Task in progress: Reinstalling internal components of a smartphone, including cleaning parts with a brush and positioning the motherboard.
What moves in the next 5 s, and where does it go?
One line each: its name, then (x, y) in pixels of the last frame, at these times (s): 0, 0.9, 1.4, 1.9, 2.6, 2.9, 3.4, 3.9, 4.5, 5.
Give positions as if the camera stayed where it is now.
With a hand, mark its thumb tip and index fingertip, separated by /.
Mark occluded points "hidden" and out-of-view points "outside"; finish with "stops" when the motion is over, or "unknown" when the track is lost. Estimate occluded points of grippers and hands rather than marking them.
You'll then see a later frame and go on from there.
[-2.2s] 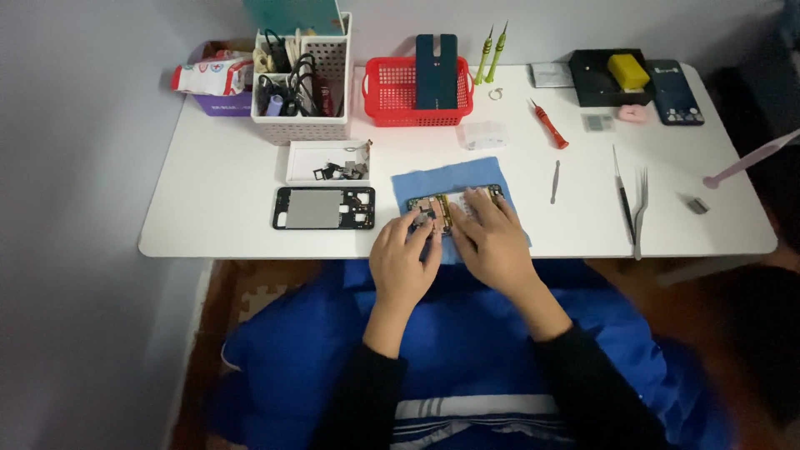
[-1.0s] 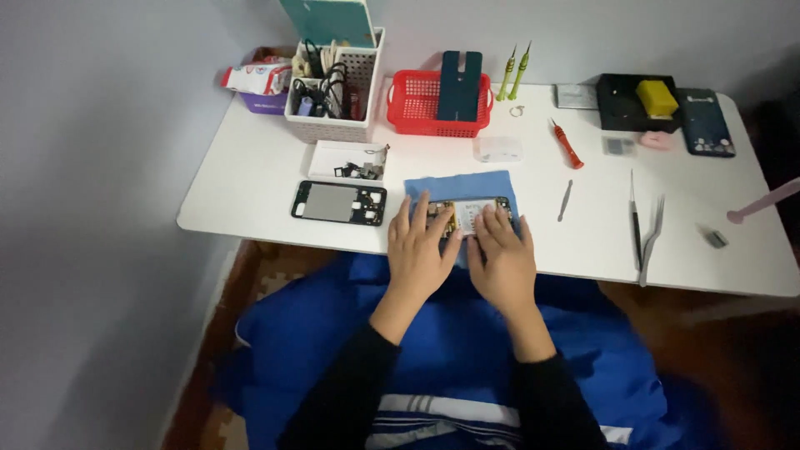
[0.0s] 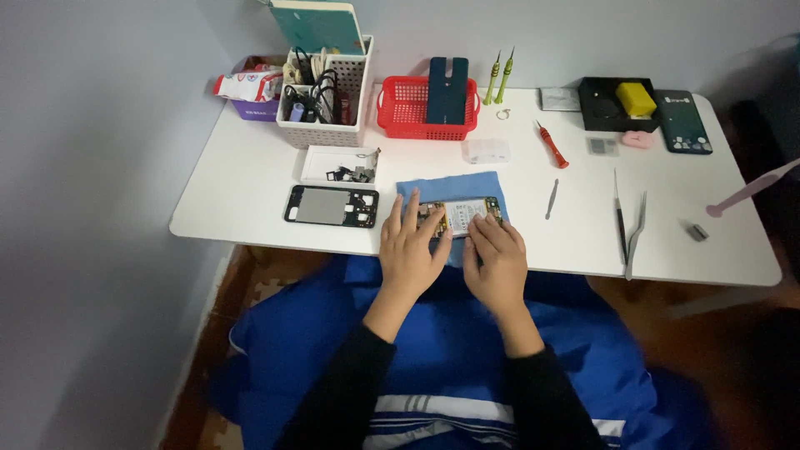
small black phone component: (358, 174) (358, 174) (358, 174) (358, 174) (358, 174) (358, 174) (345, 170) (377, 154) (489, 253) (501, 234)
left hand: (449, 229)/(441, 210) (456, 232)/(442, 209) (441, 236)/(440, 222) (458, 248)/(456, 229) (340, 192)/(354, 169) (342, 173)/(353, 171) (335, 163)/(335, 162) (368, 172)/(366, 164) (474, 261)/(470, 254) (478, 247)/(482, 234)
right hand: (469, 237)/(469, 221) (471, 238)/(469, 224) (534, 235)/(534, 219) (533, 231)/(540, 213) (533, 230)/(540, 213) (532, 230)/(539, 214) (532, 230)/(540, 213) (533, 229)/(540, 212) (506, 265)/(515, 237) (511, 256)/(512, 247)

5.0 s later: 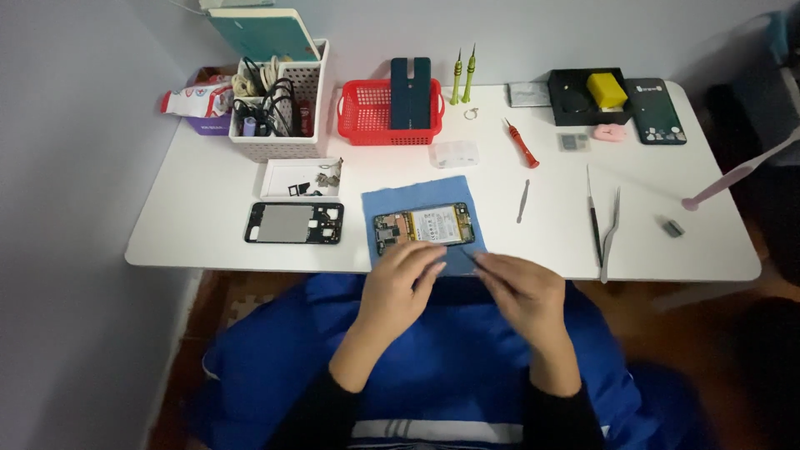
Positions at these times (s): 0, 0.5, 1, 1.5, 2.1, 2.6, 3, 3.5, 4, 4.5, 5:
small black phone component: (460, 250) (465, 223) stops
left hand: (442, 261)/(446, 247) (463, 257)/(458, 232) (462, 258)/(457, 232) (464, 259)/(458, 233) (458, 240)/(459, 211) (465, 234)/(469, 214) (461, 235)/(469, 220) (458, 233)/(469, 211) (458, 203)/(465, 183) (445, 168)/(459, 157) (449, 169)/(462, 159)
right hand: (477, 268)/(477, 260) (478, 226)/(472, 228) (472, 231)/(466, 226) (475, 233)/(463, 226) (480, 235)/(467, 229) (481, 241)/(472, 231) (478, 247)/(470, 236) (480, 245)/(471, 232) (482, 245)/(474, 230) (482, 245)/(474, 232) (532, 240)/(528, 224)

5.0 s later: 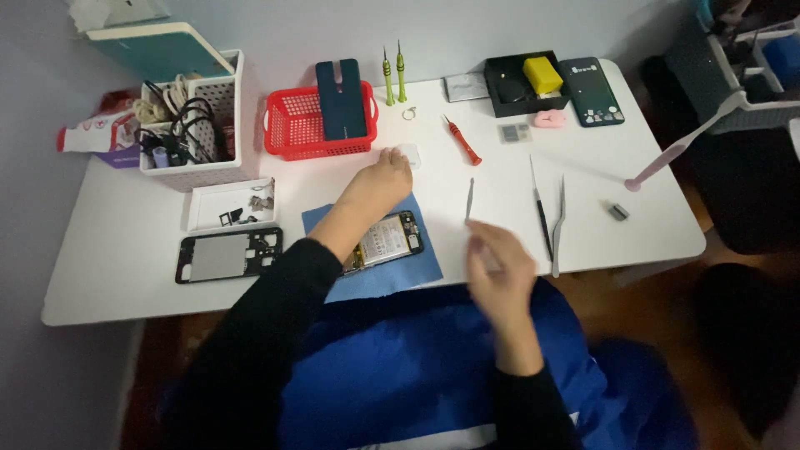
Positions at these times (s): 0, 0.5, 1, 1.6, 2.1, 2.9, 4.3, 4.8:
silver metal tweezers: (559, 222) (559, 222) (557, 225) (568, 224) (503, 211) (438, 155) (435, 165) (457, 222)
right hand: (475, 244)/(468, 228) (542, 255)/(567, 226) (536, 270)/(552, 240) (554, 265)/(573, 256) (499, 196)/(500, 195) (425, 150)/(426, 154) (422, 159)/(419, 165) (445, 214)/(431, 217)

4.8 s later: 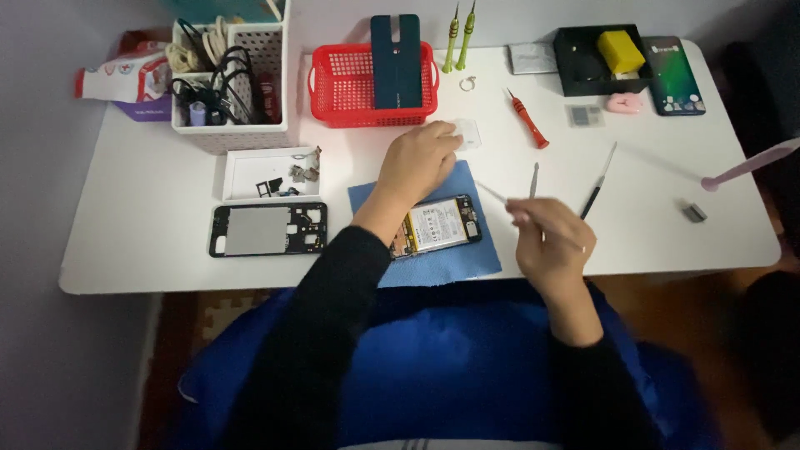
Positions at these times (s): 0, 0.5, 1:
silver metal tweezers: (528, 214) (533, 279) (536, 284)
left hand: (451, 148)/(460, 145) (450, 146)/(458, 145) (465, 221)/(463, 188)
right hand: (519, 205)/(505, 208) (519, 250)/(522, 253) (504, 259)/(511, 255)

